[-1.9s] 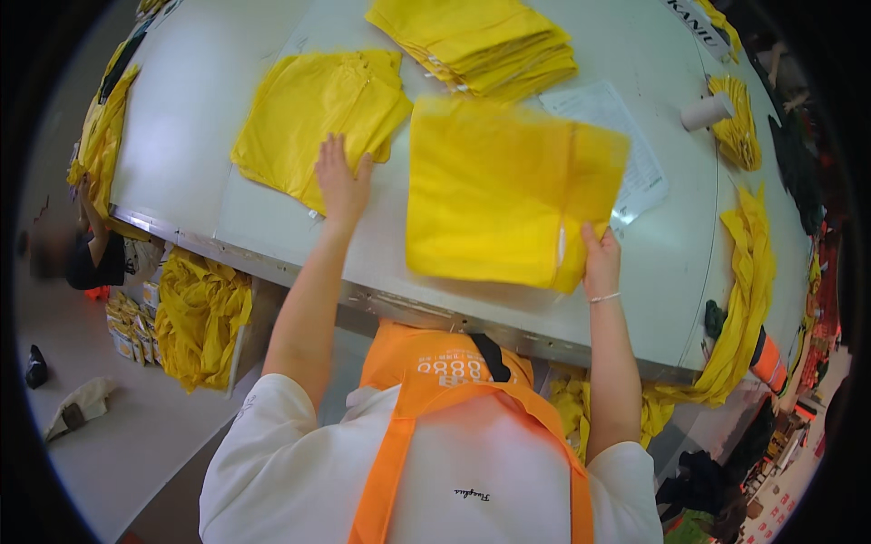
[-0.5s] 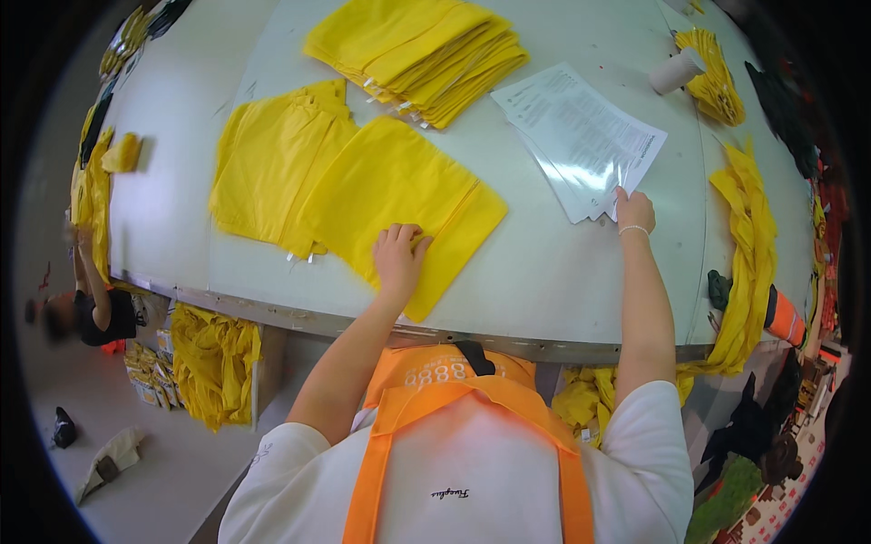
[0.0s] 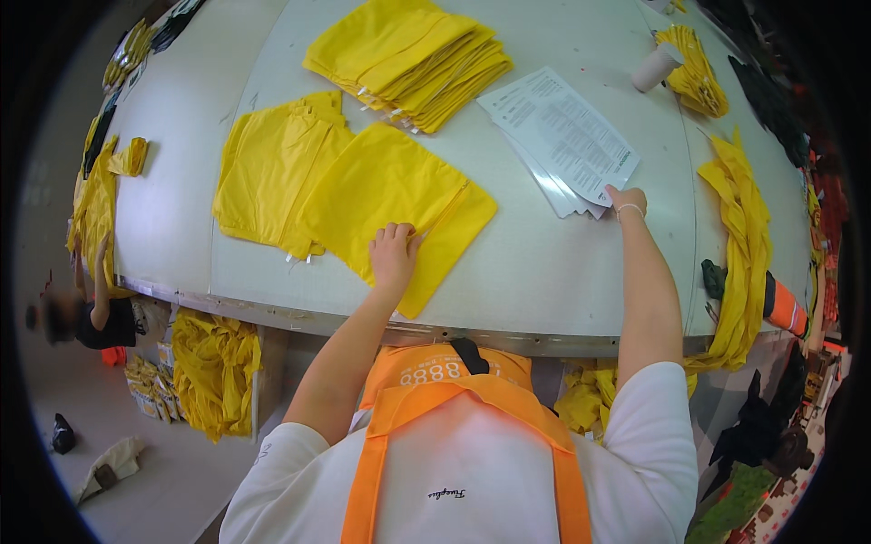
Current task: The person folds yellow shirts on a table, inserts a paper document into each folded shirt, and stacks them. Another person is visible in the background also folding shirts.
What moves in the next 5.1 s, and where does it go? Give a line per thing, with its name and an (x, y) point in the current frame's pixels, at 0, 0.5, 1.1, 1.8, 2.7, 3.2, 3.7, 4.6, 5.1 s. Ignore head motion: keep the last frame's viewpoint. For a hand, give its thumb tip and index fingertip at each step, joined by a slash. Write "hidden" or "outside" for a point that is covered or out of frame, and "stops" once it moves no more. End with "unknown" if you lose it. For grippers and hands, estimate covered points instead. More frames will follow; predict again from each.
yellow fabric pouch: (396, 211) (393, 223) (391, 225) (405, 249) (399, 261) (404, 261) (397, 258) (415, 264) (422, 268)
laminated printed sheet: (569, 136) (586, 130) (515, 258) (491, 260) (486, 260) (456, 256) (452, 264) (482, 281) hidden
left hand: (416, 239)/(409, 234) (414, 240)/(406, 232) (433, 248)/(434, 237) (463, 265)/(462, 249) (459, 267)/(458, 248) (446, 265)/(446, 247) (443, 271)/(450, 232) (478, 302)/(481, 238) (437, 249)/(423, 221)
right hand: (609, 187)/(617, 196) (627, 188)/(628, 185) (582, 293)/(581, 288) (506, 286)/(506, 282) (492, 284)/(492, 278) (469, 277)/(458, 267) (471, 260)/(462, 252) (500, 323)/(491, 311) (481, 283)/(487, 275)

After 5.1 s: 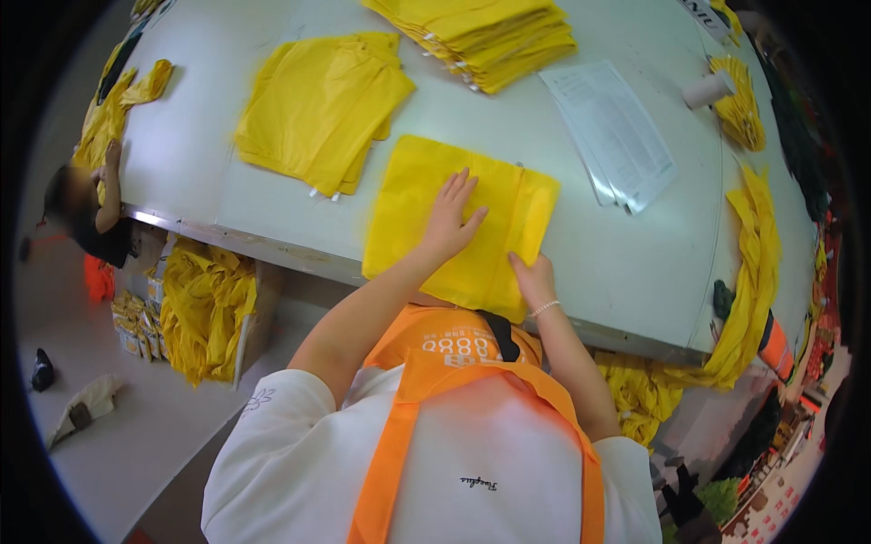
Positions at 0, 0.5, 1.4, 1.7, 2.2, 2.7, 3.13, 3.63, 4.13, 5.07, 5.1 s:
yellow fabric pouch: (460, 224) (468, 8) stops
yellow fabric pouch: (321, 116) (326, 104) (441, 156) (435, 164) (452, 186) (438, 204) (447, 209) (444, 205) (440, 207) (453, 207) (452, 207)
laminated printed sheet: (612, 133) (612, 133) (620, 137) (662, 153) (562, 239) (524, 236) (511, 232) (506, 221) (491, 223) hidden hidden
left hand: (478, 209)/(469, 177) (385, 164)/(371, 133) (460, 207)/(456, 183) (454, 196)/(450, 187) (488, 223)/(491, 208) (493, 233)/(494, 218) (492, 236)/(495, 221) (481, 230)/(482, 216) (477, 226)/(491, 196) (477, 221)/(470, 180) (474, 220)/(467, 181)
right hand: (514, 252)/(519, 246) (537, 31)/(533, 28) (651, 192)/(655, 206) (685, 215)/(681, 212) (602, 277)/(596, 272) (519, 257)/(515, 251) (503, 250)/(492, 253) (506, 246)/(496, 247) (507, 233)/(500, 225) (527, 245)/(545, 228) (523, 251)/(538, 236)

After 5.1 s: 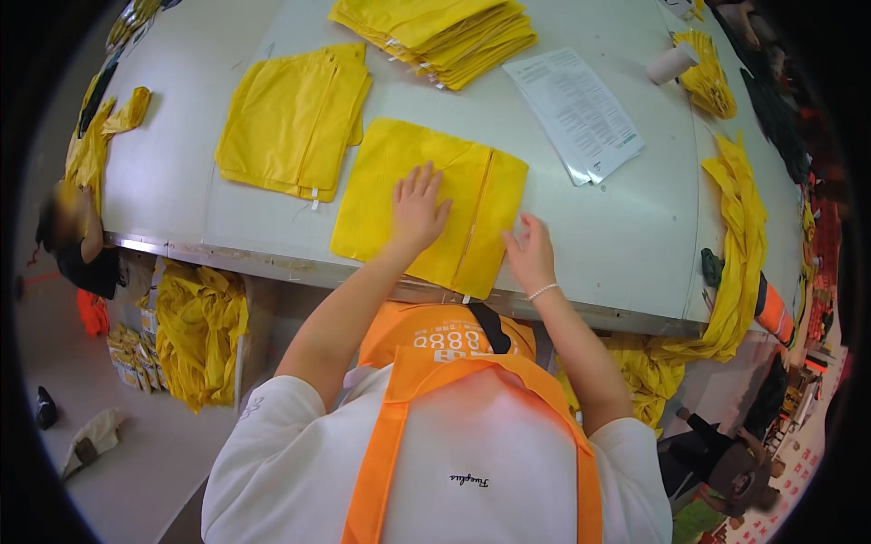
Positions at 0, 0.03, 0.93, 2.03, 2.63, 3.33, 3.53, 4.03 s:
yellow fabric pouch: (430, 204) (430, 204) (426, 8) (418, 17) stops
yellow fabric pouch: (290, 125) (290, 125) (304, 123) (418, 181) (427, 189) (406, 202) (413, 200) (426, 198)
laminated printed sheet: (577, 113) (577, 113) (577, 113) (594, 108) (533, 233) (497, 222) stops
left hand: (455, 216)/(445, 177) (452, 215)/(441, 178) (362, 156)/(338, 128) (447, 204)/(440, 190) (456, 203)/(453, 199) (454, 221)/(440, 217) (460, 216)/(451, 216) (471, 217)/(465, 217)
right hand: (507, 233)/(522, 215) (503, 240)/(517, 224) (462, 17)/(462, 19) (633, 151)/(634, 158) (595, 266)/(588, 260) (522, 248)/(515, 244) (534, 250)/(526, 246) (502, 243)/(497, 234)

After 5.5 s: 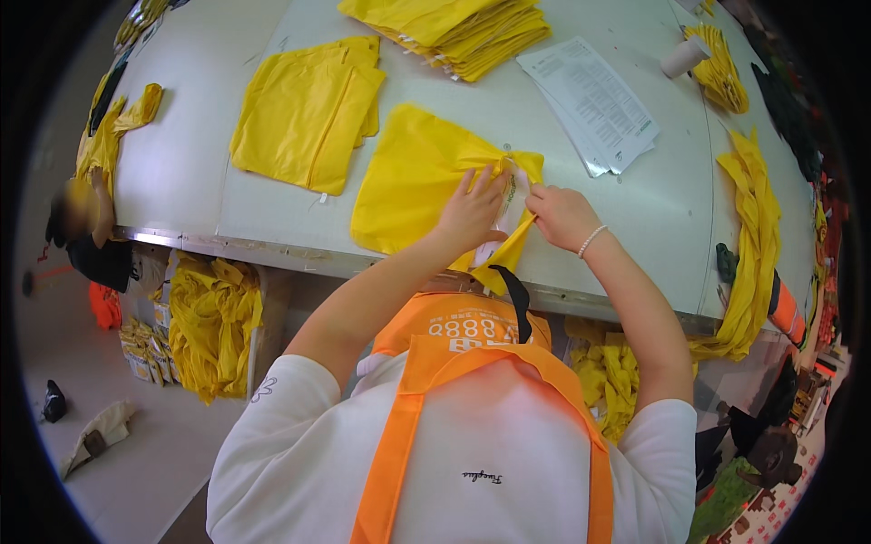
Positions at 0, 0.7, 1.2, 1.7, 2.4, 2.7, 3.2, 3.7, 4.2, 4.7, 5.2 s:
yellow fabric pouch: (438, 190) (453, 194) (457, 205) (486, 104) (428, 7) stops
yellow fabric pouch: (305, 122) (305, 122) (305, 122) (306, 120) (435, 166) (433, 171) (432, 170) (450, 183) (454, 190) (443, 194) (437, 188)
laminated printed sheet: (509, 211) (498, 250) hidden hidden hidden hidden hidden hidden hidden hidden hidden
laminated printed sheet: (591, 103) (591, 103) (591, 103) (591, 103) (584, 90) (594, 110) (620, 106) (573, 240) (572, 221) (539, 217) (511, 214)
left hand: (499, 233)/(507, 192) (516, 227)/(530, 196) (491, 206)/(490, 179) (353, 136)/(322, 117) (479, 215)/(464, 185) (462, 199)/(457, 190) (459, 186)/(457, 186) (505, 205)/(505, 198) (508, 221)/(509, 212) (499, 209)/(499, 201) (487, 206)/(485, 204)
right hand: (540, 219)/(537, 214) (536, 230)/(534, 227) (537, 234)/(546, 223) (568, 134)/(562, 128) (587, 106)/(603, 107) (629, 161)/(639, 174) (671, 166)/(667, 163) (638, 277)/(632, 273) (619, 253)/(614, 249) (548, 247)/(543, 234) (505, 239)/(503, 224)

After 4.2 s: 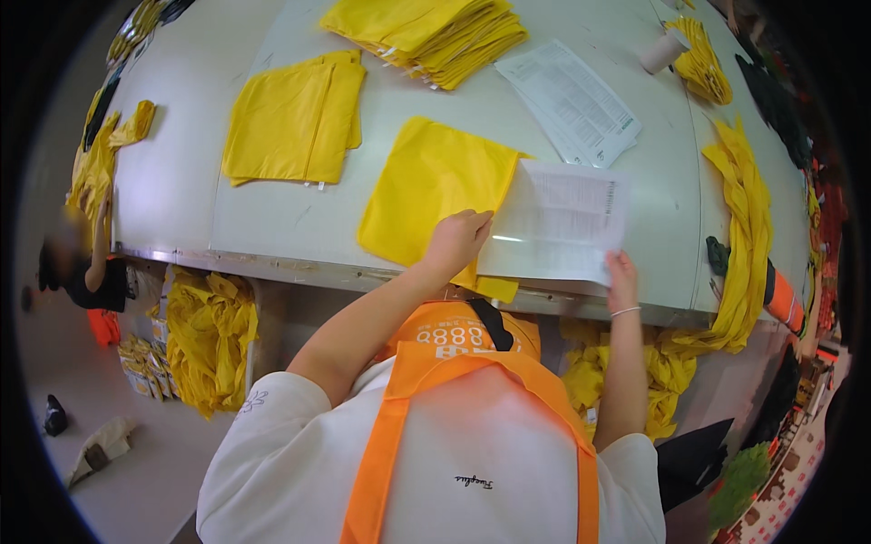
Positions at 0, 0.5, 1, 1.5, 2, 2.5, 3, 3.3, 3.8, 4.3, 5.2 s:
yellow fabric pouch: (435, 197) (423, 202) (418, 195) (416, 194) (417, 198) (418, 190) (425, 192) (421, 196) (420, 201) (435, 205) (417, 0)
laminated printed sheet: (555, 222) (521, 220) (492, 218) (498, 216) (468, 213) (473, 211) (483, 237) (478, 246) hidden hidden hidden
left hand: (489, 225)/(490, 217) (481, 213)/(480, 206) (468, 212)/(467, 210) (459, 207)/(457, 206) (451, 212)/(451, 209) (454, 217)/(475, 187) (488, 248)/(489, 200) (480, 246)/(485, 196) (475, 248)/(473, 187) (484, 247)/(486, 196) (371, 157)/(340, 130)
right hand: (605, 252)/(600, 247) (532, 249)/(527, 237) (489, 243)/(486, 228) (494, 244)/(492, 230) (470, 236)/(462, 225) (485, 215)/(484, 211) (510, 254)/(509, 247) (497, 275)/(491, 275) (484, 257)/(498, 261) (498, 240)/(505, 245) (474, 22)/(471, 23)

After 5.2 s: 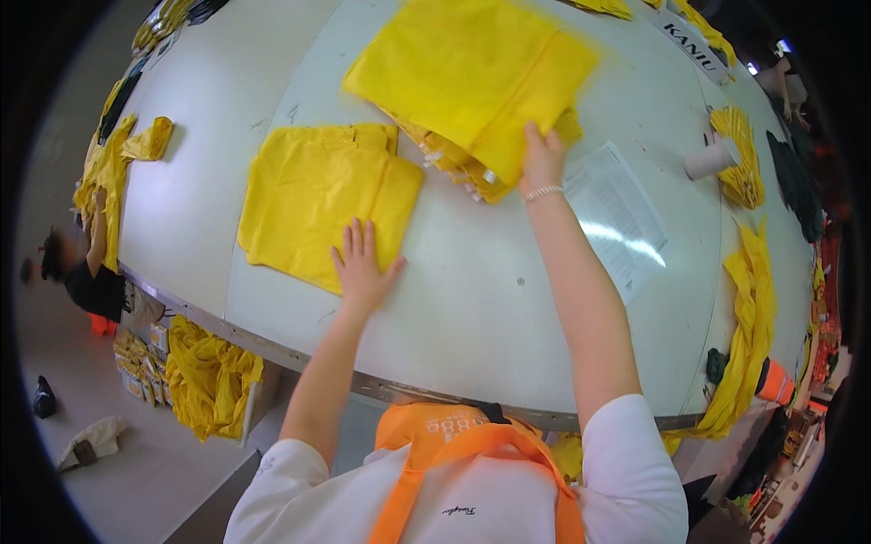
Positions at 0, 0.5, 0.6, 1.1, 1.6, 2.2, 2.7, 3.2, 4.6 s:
yellow fabric pouch: (470, 82) (452, 89) stops
yellow fabric pouch: (329, 215) (437, 297) (436, 299) (436, 302) (423, 305) (428, 327) (447, 328) (450, 316) (454, 321)
laminated printed sheet: (615, 218) (605, 214) (604, 215) (620, 216) (576, 328) (530, 338) (513, 346) (511, 337) (524, 336)
left hand: (399, 261)/(368, 225) (473, 350)/(467, 321) (468, 340)/(464, 318) (465, 324)/(457, 314) (472, 318)/(458, 312) (475, 332)/(467, 326) (488, 337)/(482, 332) (478, 328)/(472, 322) (507, 364)/(519, 322)
right hand: (531, 126)/(526, 122) (626, 263)/(646, 268) (630, 272)/(644, 280) (651, 265)/(654, 275) (614, 374)/(609, 362) (559, 368)/(555, 359) (505, 366)/(502, 354) (500, 360)/(501, 348) (545, 363)/(544, 359)

